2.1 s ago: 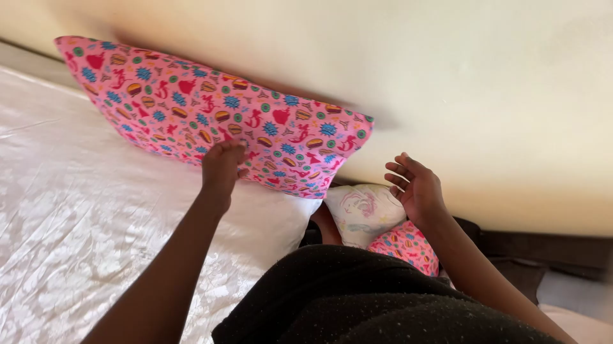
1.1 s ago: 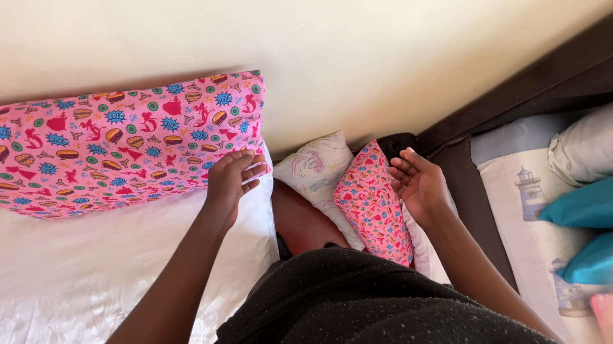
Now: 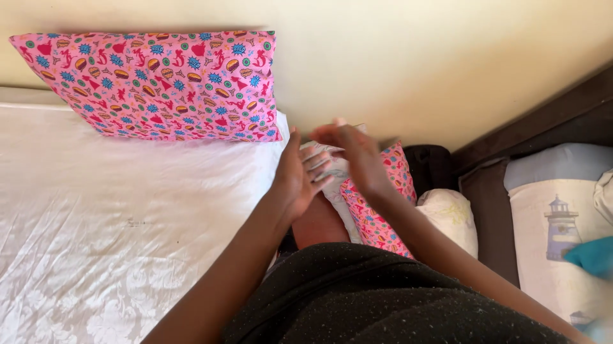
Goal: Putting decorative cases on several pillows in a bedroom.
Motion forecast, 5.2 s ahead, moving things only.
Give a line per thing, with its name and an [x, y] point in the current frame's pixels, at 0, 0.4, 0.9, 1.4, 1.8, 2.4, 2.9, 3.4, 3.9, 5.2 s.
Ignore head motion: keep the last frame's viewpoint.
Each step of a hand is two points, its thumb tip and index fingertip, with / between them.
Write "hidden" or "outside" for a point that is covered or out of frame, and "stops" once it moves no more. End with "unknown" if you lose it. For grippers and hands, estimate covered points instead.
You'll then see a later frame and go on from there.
left hand: [292, 132]/[315, 149] [279, 133]/[342, 147] [301, 132]/[365, 156] [321, 117]/[384, 152] [322, 136]/[330, 145] [330, 85]/[337, 92] [362, 87]/[363, 93] [363, 81]/[366, 87] [193, 117]/[201, 118] [123, 66]/[133, 70]
right hand: [344, 122]/[319, 136] [357, 153]/[348, 170] [359, 160]/[349, 162] [364, 155]/[356, 158] [410, 162]/[410, 158] [424, 127]/[416, 133] [459, 152]/[447, 156] [440, 123]/[430, 126] [339, 69]/[334, 78] [269, 38]/[273, 39]

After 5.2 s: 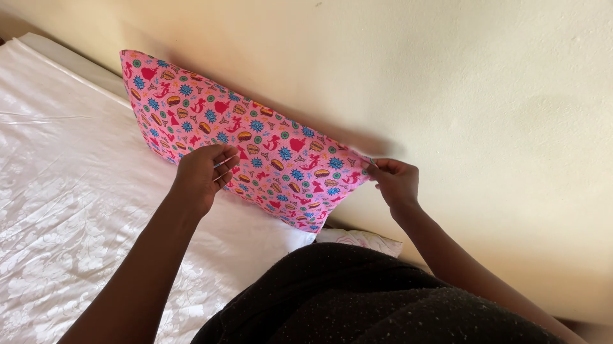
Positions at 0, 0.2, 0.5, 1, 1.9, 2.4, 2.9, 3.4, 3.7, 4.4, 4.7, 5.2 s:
pink cartoon-print pillow: [239, 143] [238, 142] [237, 142] [235, 143] [236, 141] [236, 145] [234, 140] [233, 142] [222, 145] [220, 149] [221, 142] [259, 155]
left hand: [221, 146]/[228, 150] [236, 142]/[244, 144] [244, 147]/[252, 149] [254, 147]/[256, 152] [298, 159]/[302, 143] [326, 157]/[341, 140] [346, 158]/[349, 144] [346, 158]/[347, 146] [345, 155]/[348, 144] [354, 158]/[354, 147] [361, 155]/[353, 154] [398, 209]/[399, 204]
right hand: [368, 169]/[369, 169] [365, 170]/[366, 171] [360, 163]/[362, 162] [362, 173]/[365, 175] [362, 191]/[358, 189] [324, 200]/[326, 203] [327, 209]/[328, 207] [322, 212]/[321, 212] [313, 212]/[316, 212] [310, 217]/[314, 218] [333, 224]/[337, 222] [392, 231]/[388, 228]

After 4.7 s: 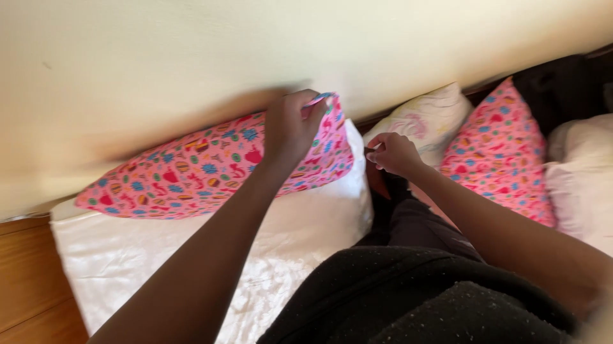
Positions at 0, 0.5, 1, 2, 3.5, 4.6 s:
pink cartoon-print pillow: [220, 164] [258, 137] [258, 137] [258, 137] hidden hidden
left hand: [329, 102]/[319, 105] [421, 152]/[418, 136] [441, 169]/[442, 164] outside [599, 181]/[593, 181] outside
right hand: [370, 158]/[373, 150] [436, 136]/[430, 132] [565, 208]/[553, 201] outside outside outside

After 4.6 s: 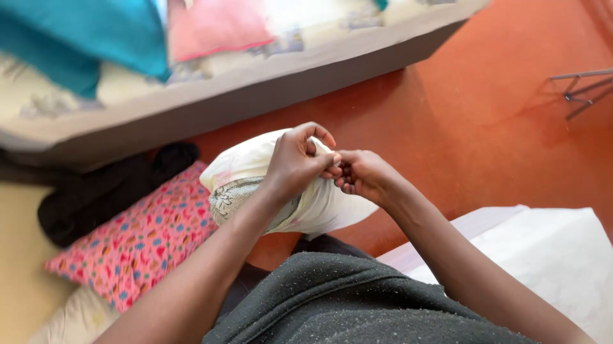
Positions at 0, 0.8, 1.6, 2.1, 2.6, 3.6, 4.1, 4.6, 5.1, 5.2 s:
white coral-print pillow: [283, 186] [499, 100] outside outside outside outside outside outside outside outside
left hand: [336, 155]/[332, 147] [489, 34]/[470, 56] outside/[604, 14] outside outside outside outside outside outside outside
right hand: [336, 152]/[336, 164] [564, 93]/[554, 100] outside outside outside outside outside outside outside outside

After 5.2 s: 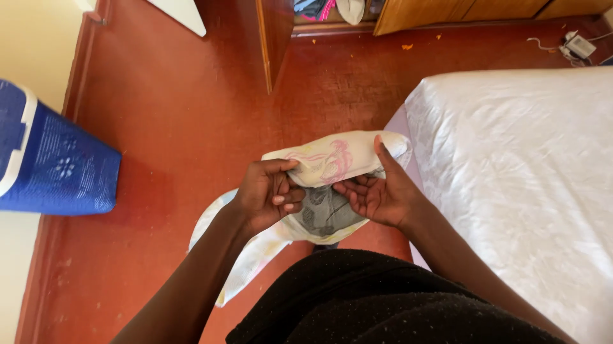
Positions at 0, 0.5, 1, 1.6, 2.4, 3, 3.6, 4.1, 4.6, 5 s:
white coral-print pillow: [321, 186] [345, 105] [373, 38] [436, 5] outside outside outside outside outside outside
left hand: [291, 162]/[299, 170] [319, 21]/[331, 38] outside outside outside outside outside outside outside outside
right hand: [384, 135]/[345, 169] [398, 24]/[383, 64] outside/[434, 3] outside outside outside outside outside outside outside

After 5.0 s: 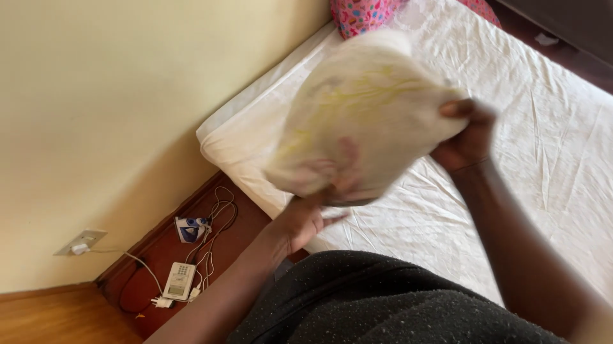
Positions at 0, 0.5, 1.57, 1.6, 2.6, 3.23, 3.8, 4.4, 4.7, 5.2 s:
white coral-print pillow: [359, 119] [398, 122] [398, 122] [398, 122] [372, 160] [367, 165] [365, 164] [348, 167] [355, 162] [340, 145]
left hand: [331, 180]/[330, 175] [338, 140]/[336, 143] [340, 84]/[338, 93] [338, 84]/[337, 92] [376, 136]/[392, 107] [360, 145]/[392, 124] [424, 143]/[431, 126] [406, 144]/[401, 122] [375, 114]/[358, 98] [324, 140]/[332, 99]
right hand: [447, 110]/[413, 79] [450, 188]/[447, 184] [406, 148]/[393, 151] [405, 145]/[390, 149] [421, 169]/[412, 184] [386, 173]/[417, 161] [435, 191]/[425, 201] [413, 195]/[400, 203] [422, 155]/[412, 169] [353, 134]/[377, 114]

